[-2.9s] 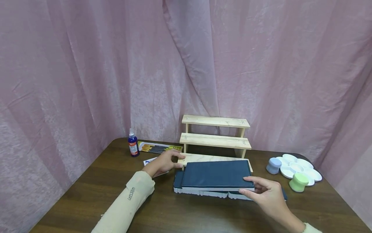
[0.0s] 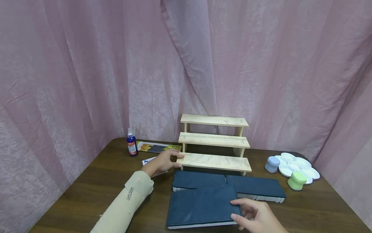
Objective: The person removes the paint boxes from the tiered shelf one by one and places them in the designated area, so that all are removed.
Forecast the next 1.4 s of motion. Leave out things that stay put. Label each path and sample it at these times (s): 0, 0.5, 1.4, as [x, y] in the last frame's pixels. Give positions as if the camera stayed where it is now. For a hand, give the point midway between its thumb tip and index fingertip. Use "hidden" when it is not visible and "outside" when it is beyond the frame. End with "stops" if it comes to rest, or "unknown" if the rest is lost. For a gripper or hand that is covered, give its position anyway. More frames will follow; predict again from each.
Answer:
right hand: [230, 208] [225, 210] [222, 211]

